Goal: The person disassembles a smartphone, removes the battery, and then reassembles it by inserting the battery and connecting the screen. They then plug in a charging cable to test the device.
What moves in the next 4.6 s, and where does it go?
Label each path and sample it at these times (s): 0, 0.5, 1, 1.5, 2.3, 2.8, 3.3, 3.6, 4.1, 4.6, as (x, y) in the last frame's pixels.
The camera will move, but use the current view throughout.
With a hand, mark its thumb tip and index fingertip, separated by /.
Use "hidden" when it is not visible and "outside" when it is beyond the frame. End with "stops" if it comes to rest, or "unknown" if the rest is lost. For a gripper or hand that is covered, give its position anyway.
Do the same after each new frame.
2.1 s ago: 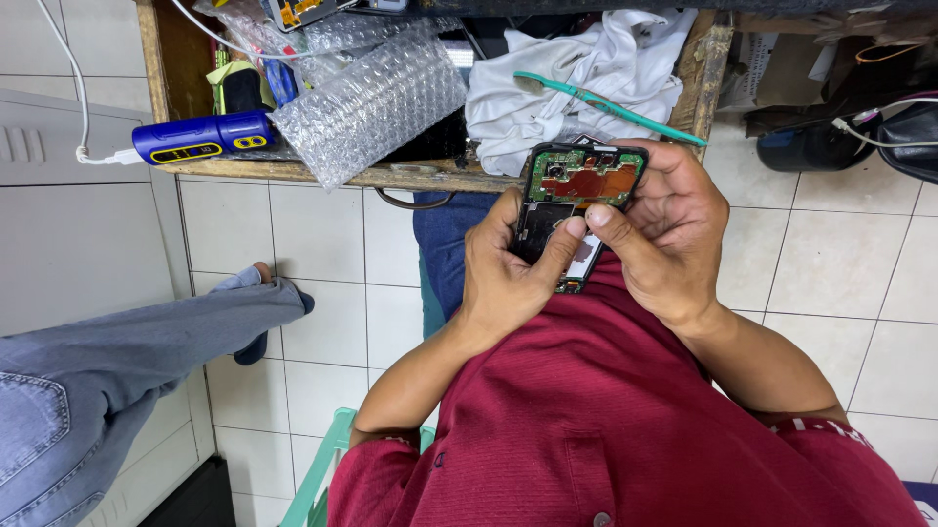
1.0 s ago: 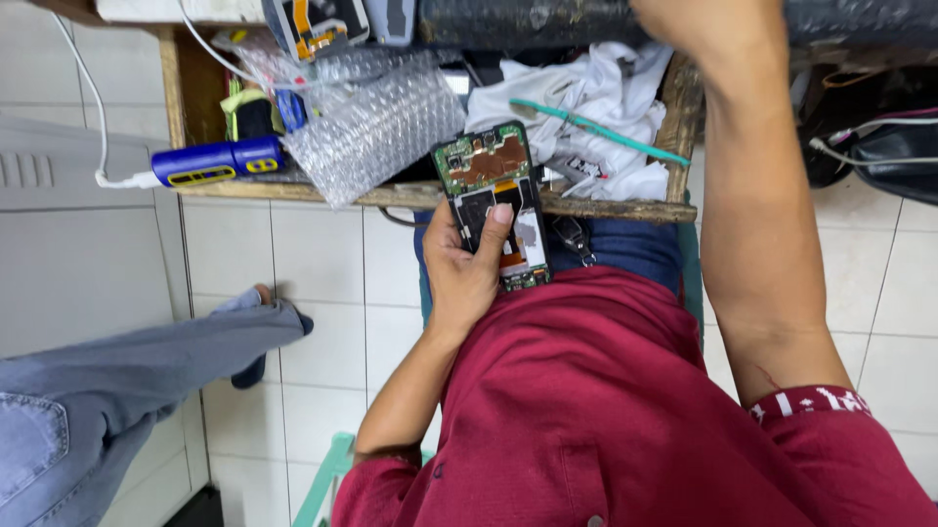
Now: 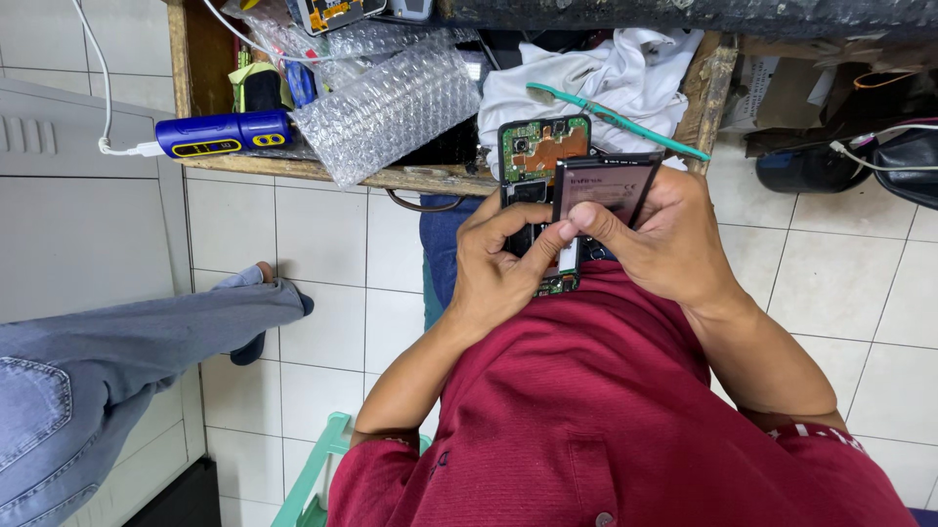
opened black smartphone: (539, 202) (526, 177) (580, 157) stops
Infinix phone battery: (601, 195) (763, 122) (715, 147) (648, 205) (616, 274) (607, 308) (596, 318) (585, 299) (581, 283) (575, 274)
left hand: (572, 226)/(562, 214) (550, 180)/(532, 148) (596, 142)/(567, 87) (606, 225)/(596, 206) (588, 279)/(599, 266) (594, 336)/(599, 310) (583, 330)/(577, 312) (588, 310)/(576, 282) (578, 289)/(560, 275) (569, 283)/(550, 271)
right hand: (577, 209)/(574, 201) (729, 138)/(736, 98) (699, 166)/(713, 122) (645, 214)/(651, 189) (621, 287)/(635, 260) (602, 342)/(615, 309) (595, 358)/(614, 307) (603, 304)/(615, 285) (597, 310)/(621, 279) (594, 298)/(613, 273)

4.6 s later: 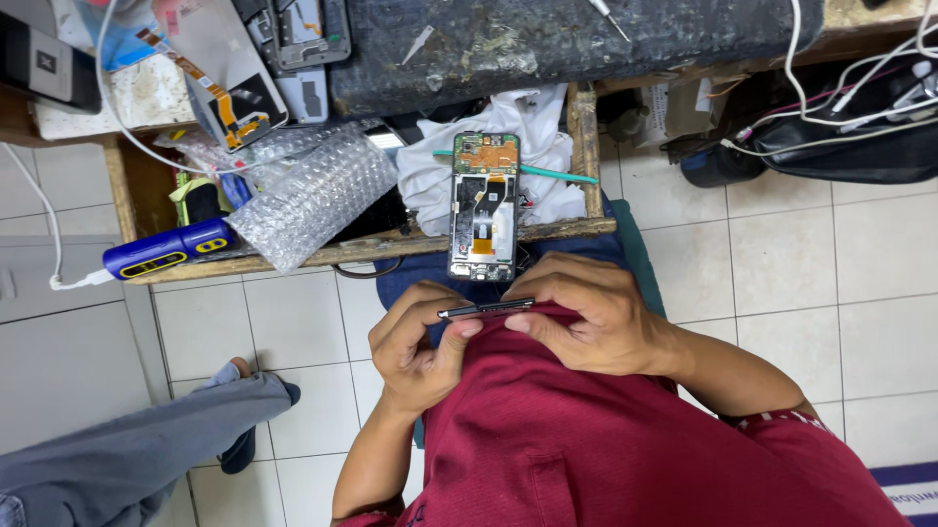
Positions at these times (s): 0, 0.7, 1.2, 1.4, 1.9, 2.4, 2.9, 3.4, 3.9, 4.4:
Infinix phone battery: (487, 307) (505, 307) (497, 289) (495, 277) (506, 273) (575, 186) (500, 226) (493, 222) (488, 219) (484, 217)
left hand: (482, 317)/(466, 310) (486, 319)/(469, 311) (481, 293)/(476, 294) (477, 284)/(480, 283) (494, 292)/(489, 277) (458, 203)/(444, 151) (463, 217)/(461, 179) (458, 214)/(457, 178) (459, 215)/(455, 178) (466, 220)/(454, 175)
right hand: (509, 325)/(518, 299) (525, 313)/(544, 296) (526, 299)/(535, 299) (535, 284)/(531, 290) (541, 268)/(537, 265) (605, 189)/(599, 192) (528, 227)/(517, 221) (519, 219)/(511, 218) (516, 216)/(509, 213) (509, 209)/(505, 203)

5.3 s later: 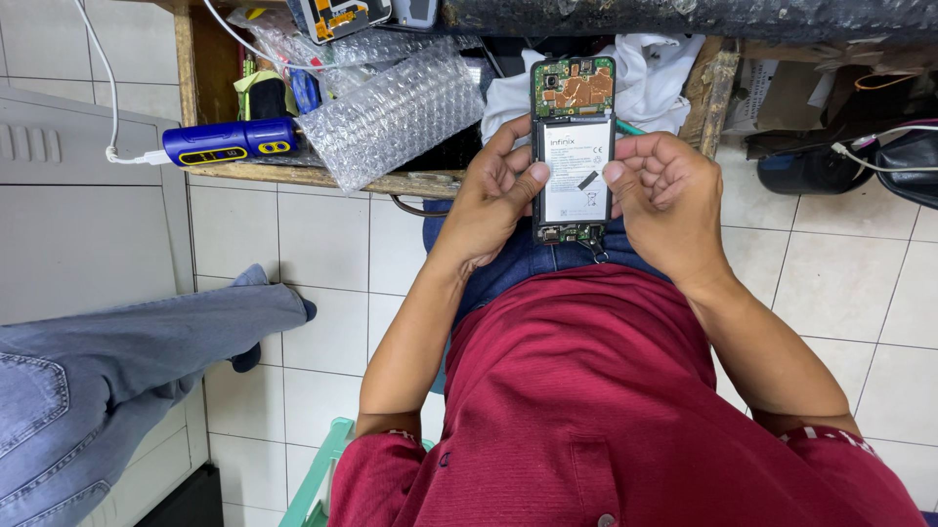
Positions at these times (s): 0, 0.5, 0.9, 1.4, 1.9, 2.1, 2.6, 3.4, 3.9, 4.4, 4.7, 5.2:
opened black smartphone: (572, 151) (567, 150) (564, 159) (570, 184) (568, 186) (570, 186) (566, 199) (582, 223) (585, 233) (589, 239) (590, 238) (583, 241)
Infinix phone battery: (573, 171) (568, 172) (567, 187) (569, 215) (567, 217) (569, 217) (569, 231) (574, 252) (574, 259) (578, 264) (579, 263) (576, 274)
left hand: (550, 168)/(549, 117) (557, 174)/(545, 115) (568, 196)/(539, 132) (572, 223)/(544, 158) (573, 225)/(543, 159) (568, 226)/(550, 179) (558, 220)/(554, 207) (589, 252)/(581, 210) (592, 262)/(582, 221) (593, 267)/(583, 223) (595, 269)/(586, 225) (500, 262)/(625, 264)
right hand: (608, 165)/(608, 150) (600, 170)/(603, 153) (600, 184)/(618, 154) (595, 218)/(605, 192) (588, 236)/(604, 195) (587, 239)/(604, 197) (594, 245)/(607, 209) (618, 222)/(621, 190) (628, 231)/(626, 208) (630, 232)/(629, 215) (635, 231)/(634, 221) (637, 209)/(618, 198)

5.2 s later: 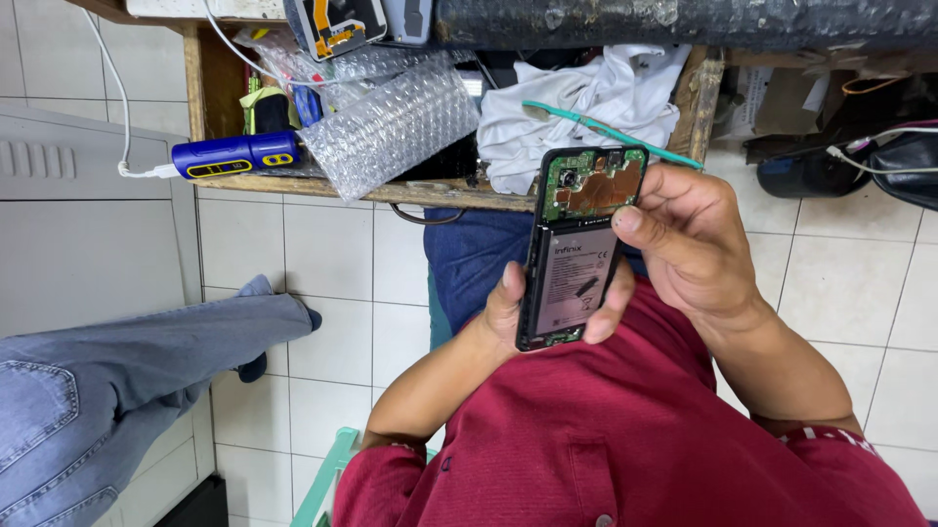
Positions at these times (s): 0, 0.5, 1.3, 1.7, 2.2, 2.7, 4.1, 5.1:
opened black smartphone: (576, 246) (556, 224) (551, 223) (570, 247) (569, 256) (574, 257) (553, 224) (552, 222)
Infinix phone battery: (570, 278) (550, 254) (547, 252) (559, 276) (559, 288) (562, 289) hidden hidden
left hand: (495, 267)/(618, 267) (485, 236)/(592, 237) (493, 235)/(573, 205) (509, 258)/(593, 222) (503, 254)/(602, 275) (504, 260)/(608, 245) (587, 275)/(521, 161) (587, 281)/(517, 172)
right hand: (627, 214)/(609, 203) (610, 202)/(591, 183) (589, 227)/(577, 185) (623, 214)/(644, 114) (620, 231)/(621, 162) (617, 228)/(614, 155) (589, 255)/(582, 212) (589, 260)/(585, 218)

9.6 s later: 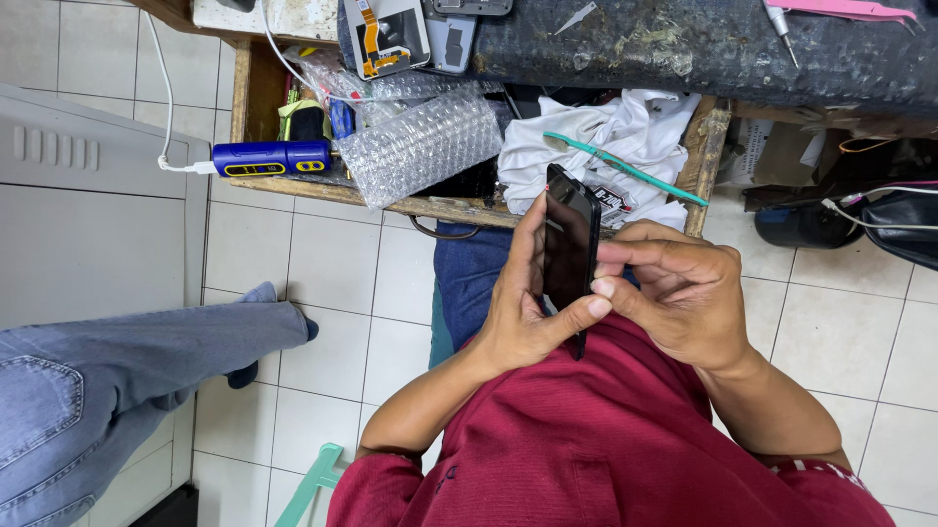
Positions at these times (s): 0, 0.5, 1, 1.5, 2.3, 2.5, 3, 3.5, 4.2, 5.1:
opened black smartphone: (570, 252) (572, 252) (574, 252) (571, 251) (547, 258) (532, 265) (542, 273) (544, 273) (550, 283) (550, 288)
Infinix phone battery: hidden hidden hidden hidden hidden (527, 289) (540, 296) (537, 297) (542, 310) (541, 313)
left hand: (602, 306)/(543, 194) (603, 305)/(542, 193) (605, 305)/(543, 199) (602, 304)/(539, 201) (546, 282)/(561, 200) (482, 260)/(591, 234) (508, 282)/(583, 271) (505, 279)/(582, 257) (500, 301)/(591, 249) (499, 303)/(591, 251)
right hand: (603, 284)/(601, 250) (604, 283)/(603, 247) (605, 283)/(603, 245) (602, 280)/(602, 244) (625, 258)/(635, 213) (608, 250)/(628, 194) (593, 238)/(611, 191) (599, 242)/(614, 177) (593, 255)/(588, 198) (598, 263)/(594, 206)

